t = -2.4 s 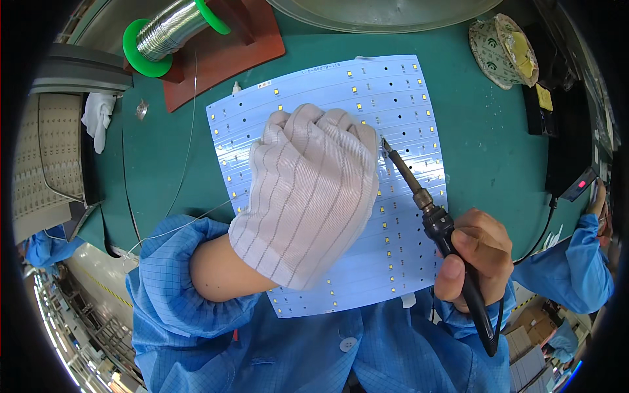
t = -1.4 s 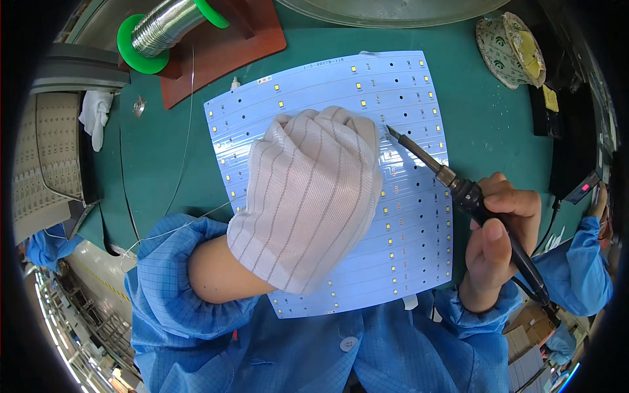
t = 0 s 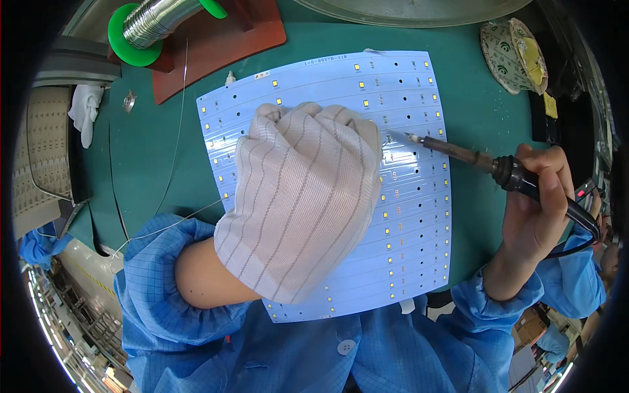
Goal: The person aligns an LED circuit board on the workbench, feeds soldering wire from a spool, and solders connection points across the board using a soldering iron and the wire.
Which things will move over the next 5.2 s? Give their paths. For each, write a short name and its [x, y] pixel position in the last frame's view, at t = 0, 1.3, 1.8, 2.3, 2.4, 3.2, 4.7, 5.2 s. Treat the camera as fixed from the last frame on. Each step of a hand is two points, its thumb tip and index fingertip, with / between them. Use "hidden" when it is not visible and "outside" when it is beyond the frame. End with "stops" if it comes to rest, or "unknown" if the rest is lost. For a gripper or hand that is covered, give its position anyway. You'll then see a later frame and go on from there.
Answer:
soldering iron: [507, 173] [490, 171] [523, 153] [484, 224] [479, 222] [464, 222] [430, 255] [482, 224]
thin solder wire: [201, 210] [209, 205] [195, 203] [208, 232] [215, 223] [208, 222] [206, 224] [202, 231]
left hand: [340, 165]/[346, 145] [336, 161]/[348, 136] [339, 172]/[354, 151] [337, 188]/[346, 162] [340, 187]/[347, 158] [349, 178]/[348, 158] [343, 182]/[349, 164] [338, 184]/[342, 168]
right hand: [550, 172]/[528, 165] [530, 170]/[508, 163] [567, 172]/[546, 152] [514, 268]/[506, 228] [508, 265]/[500, 228] [489, 265]/[485, 228] [411, 301]/[444, 269] [453, 312]/[475, 256]

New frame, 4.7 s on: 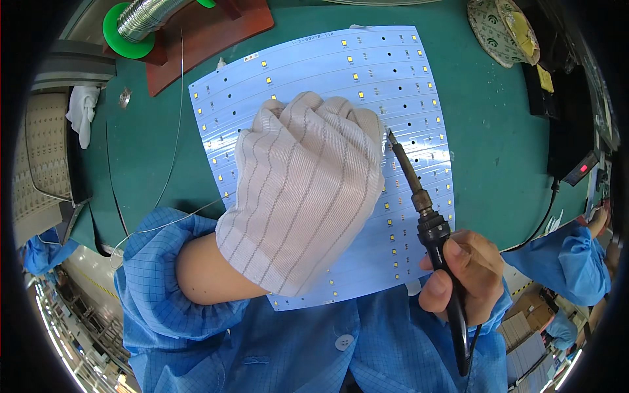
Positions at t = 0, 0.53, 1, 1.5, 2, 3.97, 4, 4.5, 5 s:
soldering iron: [433, 229] [486, 195] [466, 215] [530, 92] [466, 139] [462, 196] [461, 196] [465, 190] [457, 209]
white LED circuit board: [329, 162] [329, 162] [328, 153] [325, 149] stops
thin solder wire: [201, 208] [198, 215] [179, 212] [182, 207] [194, 218] [195, 210] stops
left hand: [339, 160]/[343, 140] [334, 161]/[336, 144] [332, 140]/[332, 121] [342, 139]/[355, 109] [377, 202]/[396, 182] [334, 169]/[321, 133] [333, 168]/[321, 132] [333, 160]/[335, 137] [329, 166]/[329, 136]
right hand: [416, 280]/[449, 243] [462, 289]/[481, 229] [418, 274]/[446, 251] [511, 126]/[520, 116] [428, 197]/[455, 196] [481, 239]/[487, 205] [480, 238]/[486, 205] [484, 228]/[486, 201] [464, 250]/[481, 215]

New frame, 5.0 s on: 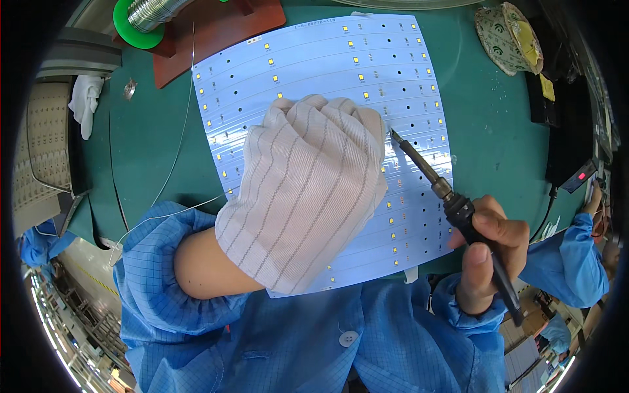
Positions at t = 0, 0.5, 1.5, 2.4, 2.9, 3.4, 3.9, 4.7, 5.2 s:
soldering iron: [458, 210] [442, 225] [467, 190] [488, 212] [469, 211] [466, 209] [455, 229] [463, 239] [461, 229]
thin solder wire: [203, 202] [205, 201] [201, 202] [203, 223] [217, 205] [209, 211] stops
left hand: [334, 164]/[336, 135] [338, 164]/[335, 131] [336, 154]/[340, 134] [341, 180]/[350, 152] [347, 172]/[354, 143] [347, 180]/[347, 150] [342, 185]/[343, 143] [339, 190]/[340, 153] [342, 176]/[344, 142]
right hand: [464, 250]/[481, 217] [432, 269]/[459, 238] [492, 228]/[490, 201] [516, 252]/[512, 217] [489, 245]/[492, 220] [485, 245]/[488, 221] [458, 266]/[477, 239] [455, 281]/[480, 256] [471, 266]/[483, 242]

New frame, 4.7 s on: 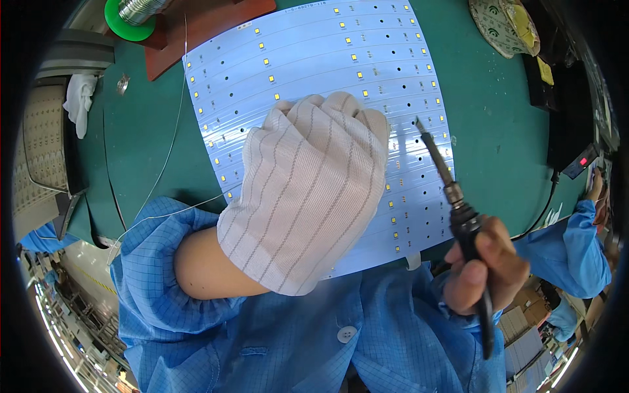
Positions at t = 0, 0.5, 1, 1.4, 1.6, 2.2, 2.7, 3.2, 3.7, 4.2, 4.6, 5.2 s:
soldering iron: [465, 222] [463, 213] [453, 217] [449, 219] [445, 220] [444, 221] [471, 190] [470, 187] [553, 98] [496, 202] [469, 202] [506, 189]
thin solder wire: [203, 202] [203, 200] [203, 200] [203, 200] [201, 203] [203, 200] [197, 202] [203, 195] [204, 201] [204, 213] [206, 216] [214, 205]
left hand: [335, 176]/[335, 137] [338, 162]/[338, 126] [341, 182]/[346, 127] [339, 167]/[343, 117] [334, 185]/[337, 131] [335, 171]/[344, 113] [323, 182]/[334, 119] [323, 166]/[336, 117] [356, 171]/[376, 150] [331, 174]/[342, 157] [336, 175]/[346, 149] [335, 172]/[352, 145]
right hand: [459, 266]/[484, 240] [475, 251]/[486, 225] [457, 258]/[476, 231] [461, 272]/[475, 230] [449, 263]/[467, 235] [448, 263]/[466, 238] [501, 229]/[497, 198] [502, 223]/[494, 193] [549, 125]/[552, 99] [523, 232]/[520, 200] [478, 239]/[488, 215] [519, 226]/[522, 195]

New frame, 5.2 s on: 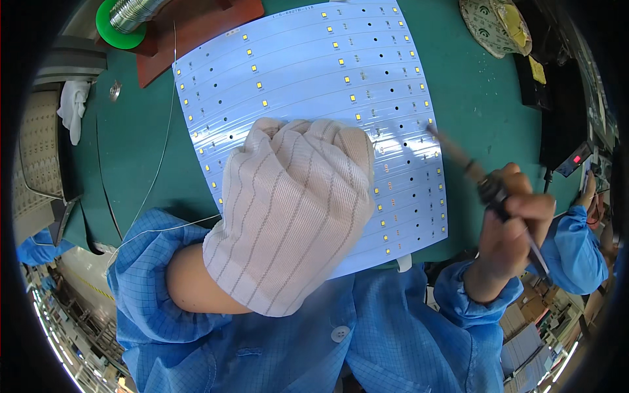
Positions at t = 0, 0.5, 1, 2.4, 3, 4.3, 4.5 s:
soldering iron: [493, 192] [534, 102] [437, 230] [426, 198] [461, 190] [429, 145] [422, 145]
thin solder wire: [199, 221] [197, 218] [189, 223] [156, 225] [163, 253] [181, 241] [178, 240]
left hand: [317, 182]/[332, 155] [315, 182]/[317, 169] [317, 181]/[321, 161] [315, 135]/[318, 122] [331, 190]/[340, 179] [356, 199]/[339, 165] [348, 190]/[332, 158]
right hand: [508, 229]/[511, 197] [530, 130]/[531, 108] [432, 270]/[458, 245] [403, 244]/[417, 226] [415, 236]/[443, 227] [396, 199]/[418, 204] [392, 197]/[416, 208]

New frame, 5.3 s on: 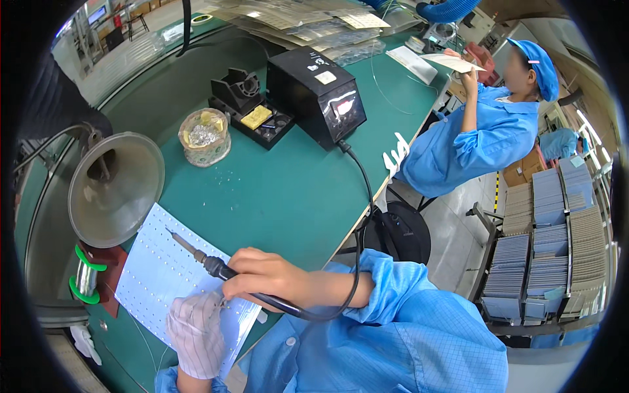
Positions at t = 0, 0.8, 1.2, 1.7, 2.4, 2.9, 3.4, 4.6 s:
soldering iron: [216, 267] [215, 273] [239, 220] [233, 223] [246, 226] [257, 242] [252, 270] [254, 277]
left hand: [215, 310]/[214, 299] [216, 314]/[214, 303] [197, 305]/[195, 296] [191, 301]/[187, 292] [194, 309]/[197, 298] [201, 314]/[194, 298] [204, 310]/[195, 293] [202, 303]/[193, 294]
right hand: [239, 296]/[230, 293] [246, 299]/[233, 294] [247, 255]/[243, 251] [242, 258]/[238, 249] [249, 250]/[243, 246] [276, 273]/[269, 241] [265, 280]/[265, 259] [268, 292]/[265, 268]

